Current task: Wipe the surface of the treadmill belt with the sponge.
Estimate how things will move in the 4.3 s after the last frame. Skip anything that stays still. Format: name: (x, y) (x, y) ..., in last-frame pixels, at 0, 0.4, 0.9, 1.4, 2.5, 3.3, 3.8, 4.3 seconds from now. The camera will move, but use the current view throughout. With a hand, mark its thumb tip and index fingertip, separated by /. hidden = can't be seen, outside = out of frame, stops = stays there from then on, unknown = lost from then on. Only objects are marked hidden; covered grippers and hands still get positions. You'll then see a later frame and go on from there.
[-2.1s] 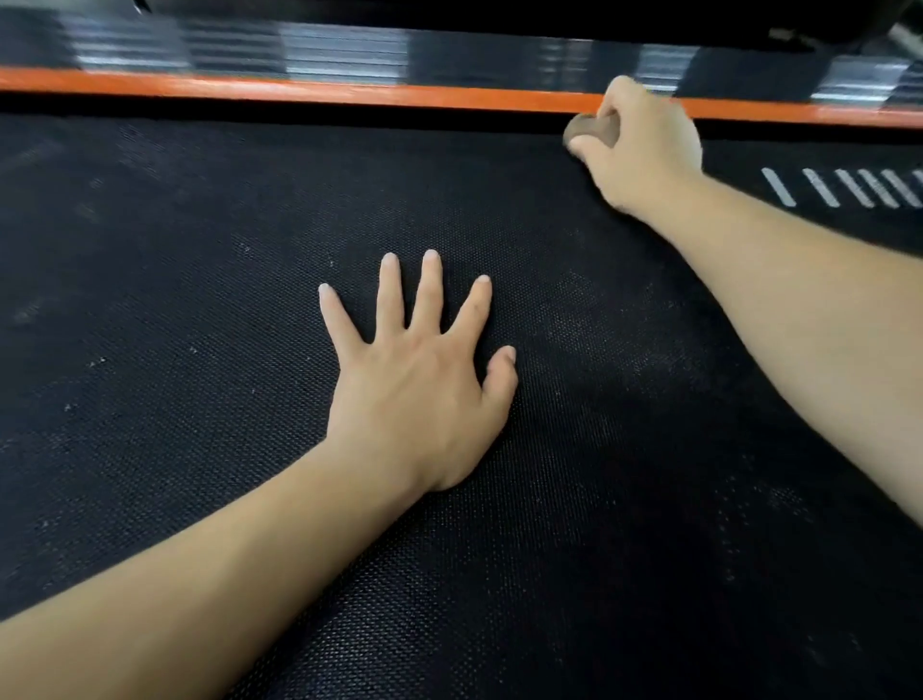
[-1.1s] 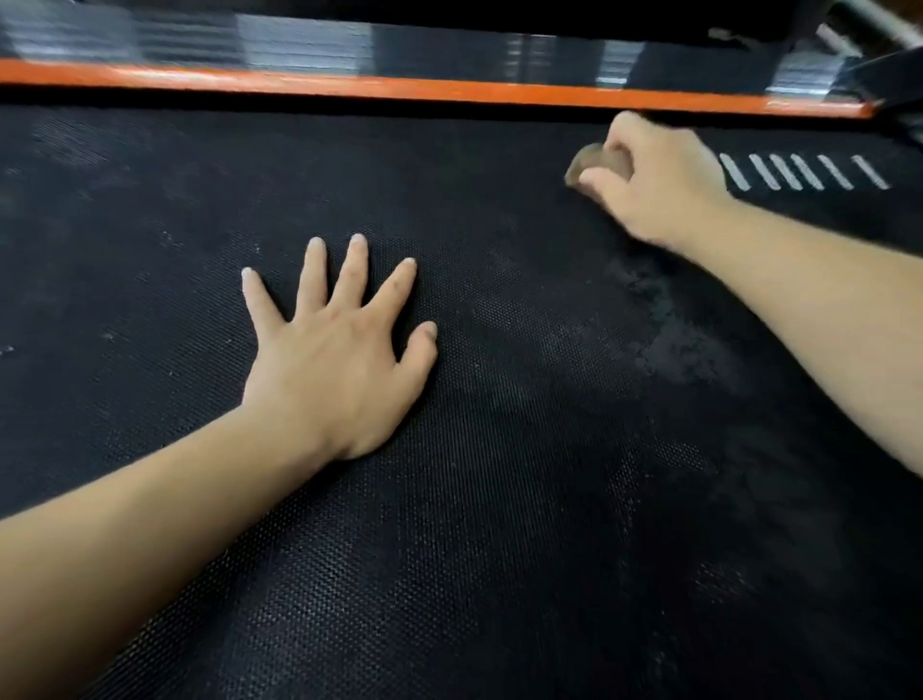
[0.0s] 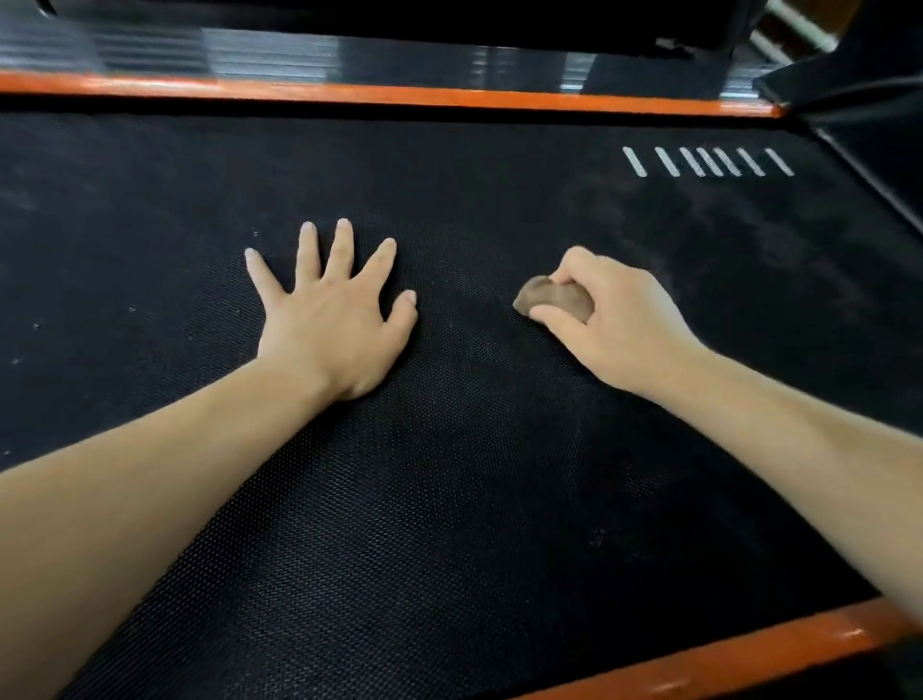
brown sponge: (555, 297) (567, 360) (628, 364) (694, 387) (765, 486) (666, 333) (657, 267) (643, 200)
left hand: (407, 291)/(385, 236) (406, 291)/(383, 238) (504, 381)/(481, 322) (511, 401)/(480, 331) (558, 347)/(525, 291) (561, 351)/(532, 290) (560, 348)/(529, 290) (567, 350)/(522, 307)
right hand: (532, 309)/(559, 301) (541, 373)/(568, 363) (609, 374)/(639, 365) (664, 394)/(701, 390) (727, 508)/(749, 476) (644, 346)/(671, 332) (640, 280)/(662, 265) (626, 207)/(650, 200)

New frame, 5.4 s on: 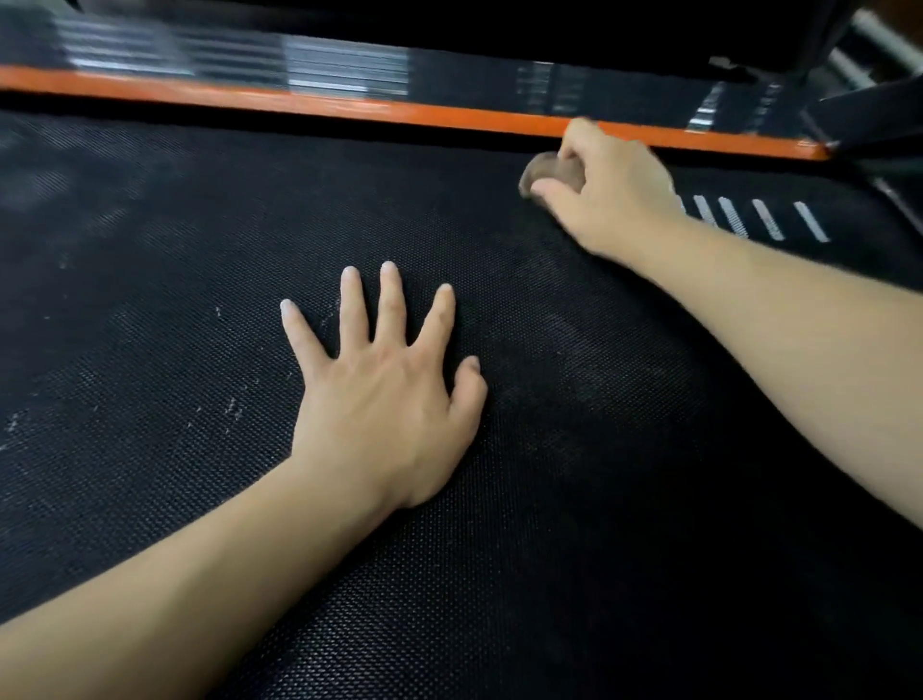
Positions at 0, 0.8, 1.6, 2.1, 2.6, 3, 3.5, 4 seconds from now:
brown sponge: (554, 173) (622, 151) (667, 194) (684, 251) (661, 378) (694, 443) (757, 589) (847, 603)
left hand: (472, 354)/(443, 275) (474, 353)/(443, 275) (476, 356)/(442, 280) (475, 359)/(439, 283) (470, 357)/(440, 284) (495, 375)/(469, 314) (593, 510)/(544, 395) (591, 509)/(541, 396)
right hand: (536, 180)/(565, 170) (605, 154)/(631, 149) (641, 199)/(674, 192) (663, 260)/(695, 256) (633, 386)/(677, 382) (659, 450)/(709, 445) (723, 611)/(754, 582) (802, 619)/(844, 594)

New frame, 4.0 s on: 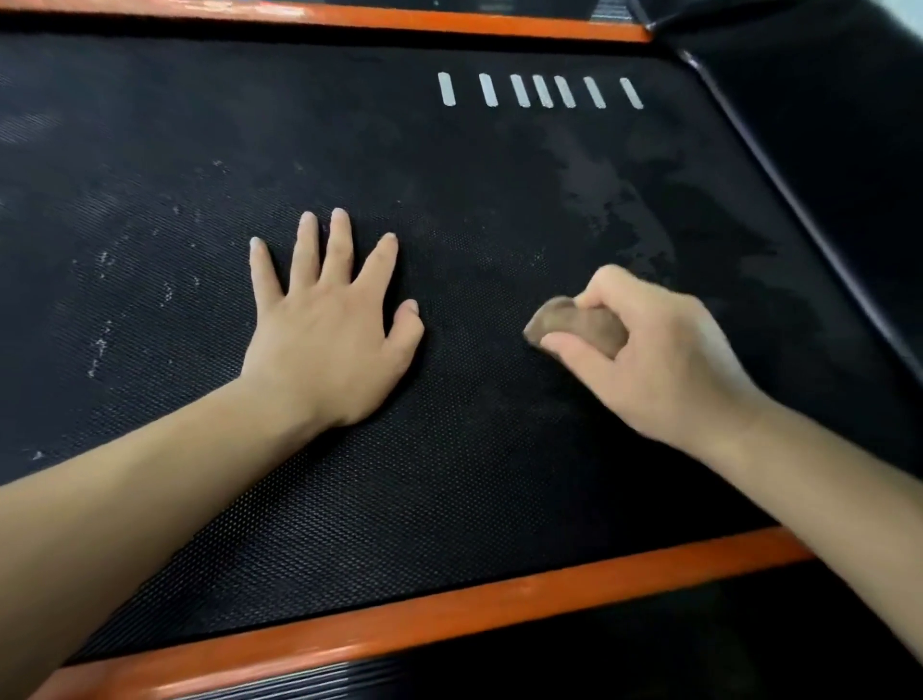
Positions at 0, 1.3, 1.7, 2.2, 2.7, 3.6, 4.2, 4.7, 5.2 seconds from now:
brown sponge: (578, 326) (639, 307) (596, 246) (568, 239) (568, 119) (539, 59) (542, 60) (606, 45) (584, 129)
left hand: (410, 300)/(382, 235) (479, 271)/(454, 214) (482, 272)/(455, 213) (476, 234)/(458, 179) (480, 223)/(449, 166) (482, 220)/(451, 158) (483, 216)/(452, 154) (485, 217)/(452, 158) (484, 220)/(451, 163)
right hand: (546, 339)/(583, 326) (608, 318)/(644, 306) (569, 256)/(602, 244) (542, 256)/(573, 241) (549, 129)/(575, 120) (524, 62)/(550, 54) (527, 68)/(551, 57) (586, 49)/(613, 42) (566, 139)/(596, 134)

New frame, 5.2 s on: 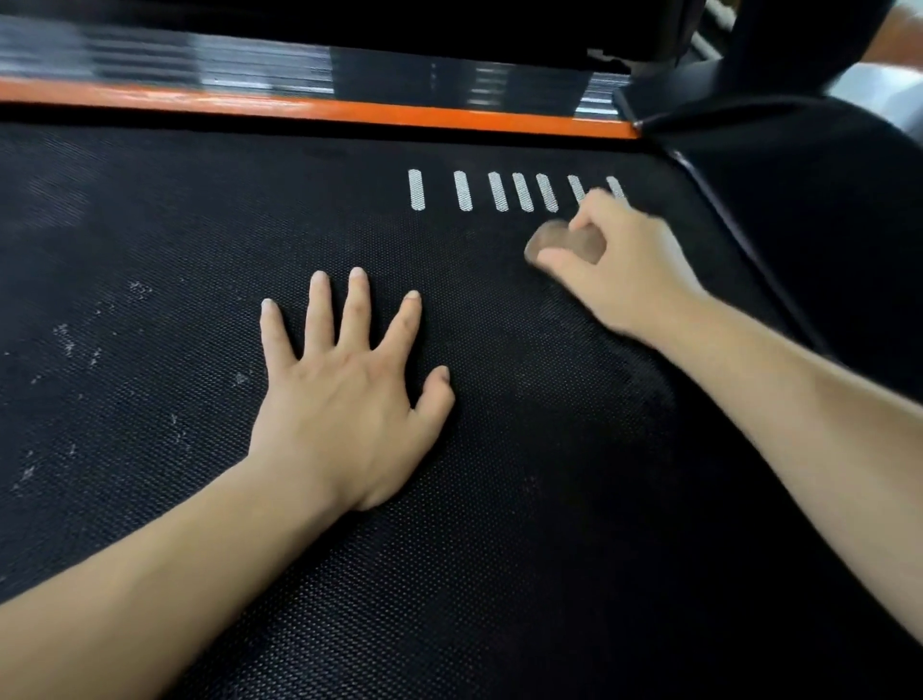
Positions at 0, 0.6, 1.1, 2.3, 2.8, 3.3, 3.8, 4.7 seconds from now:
brown sponge: (565, 244) (645, 272) (665, 356) (834, 622) (830, 595) (733, 411) (699, 263) (656, 188)
left hand: (444, 363)/(412, 284) (444, 371)/(413, 294) (442, 371)/(426, 314) (534, 510)/(485, 397) (542, 434)/(504, 355) (551, 415)/(513, 334) (553, 415)/(518, 330) (583, 406)/(544, 311)
right hand: (545, 254)/(580, 249) (616, 280)/(657, 278) (640, 360)/(689, 363) (799, 645)/(853, 607) (795, 611)/(839, 587) (712, 412)/(751, 402) (680, 266)/(708, 262) (645, 187)/(673, 180)

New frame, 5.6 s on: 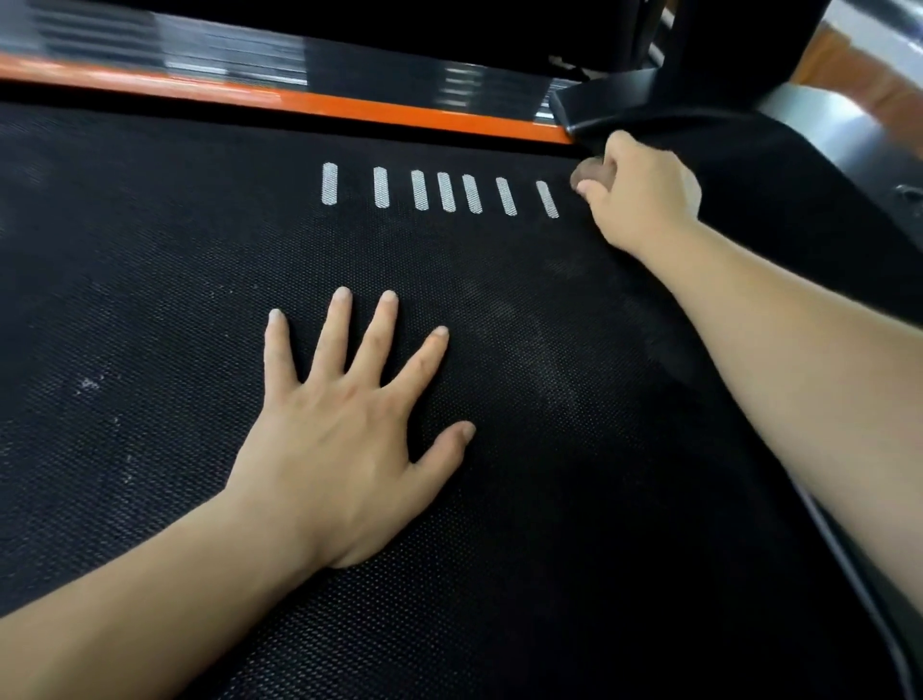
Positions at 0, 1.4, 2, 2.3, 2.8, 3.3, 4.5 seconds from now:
brown sponge: (593, 175) (718, 429) (804, 626) outside hidden hidden hidden
left hand: (470, 423)/(440, 327) (461, 416)/(431, 323) (360, 539)/(357, 438) outside/(70, 581) unknown
right hand: (585, 180)/(610, 175) (713, 429)/(753, 425) (783, 620)/(855, 638) outside unknown

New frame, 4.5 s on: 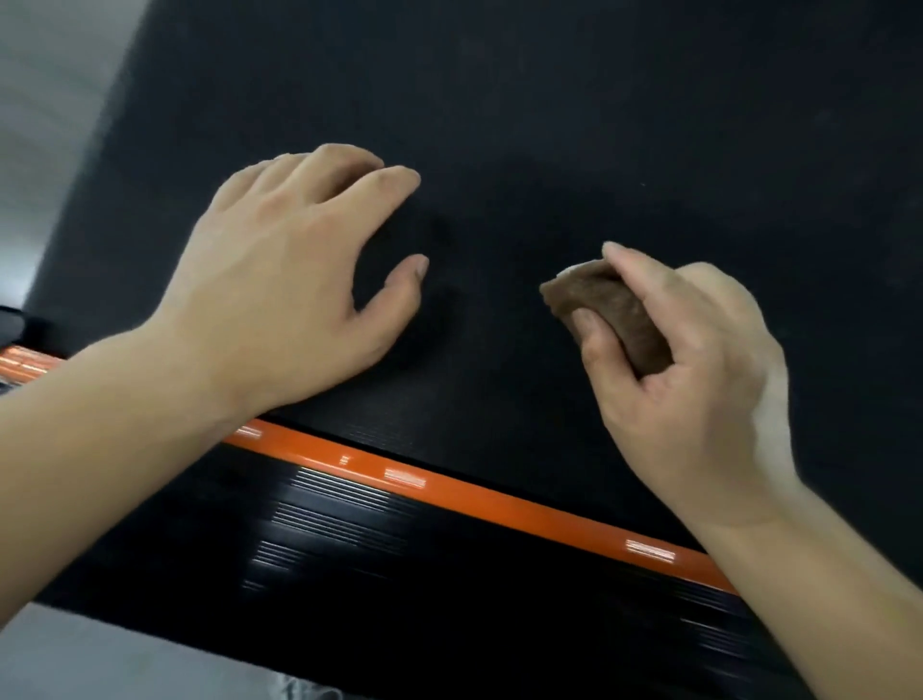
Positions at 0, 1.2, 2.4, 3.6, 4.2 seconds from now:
brown sponge: (609, 312) outside outside outside outside
left hand: (413, 256)/(402, 177) outside outside outside outside
right hand: (593, 312)/(617, 250) outside outside outside outside

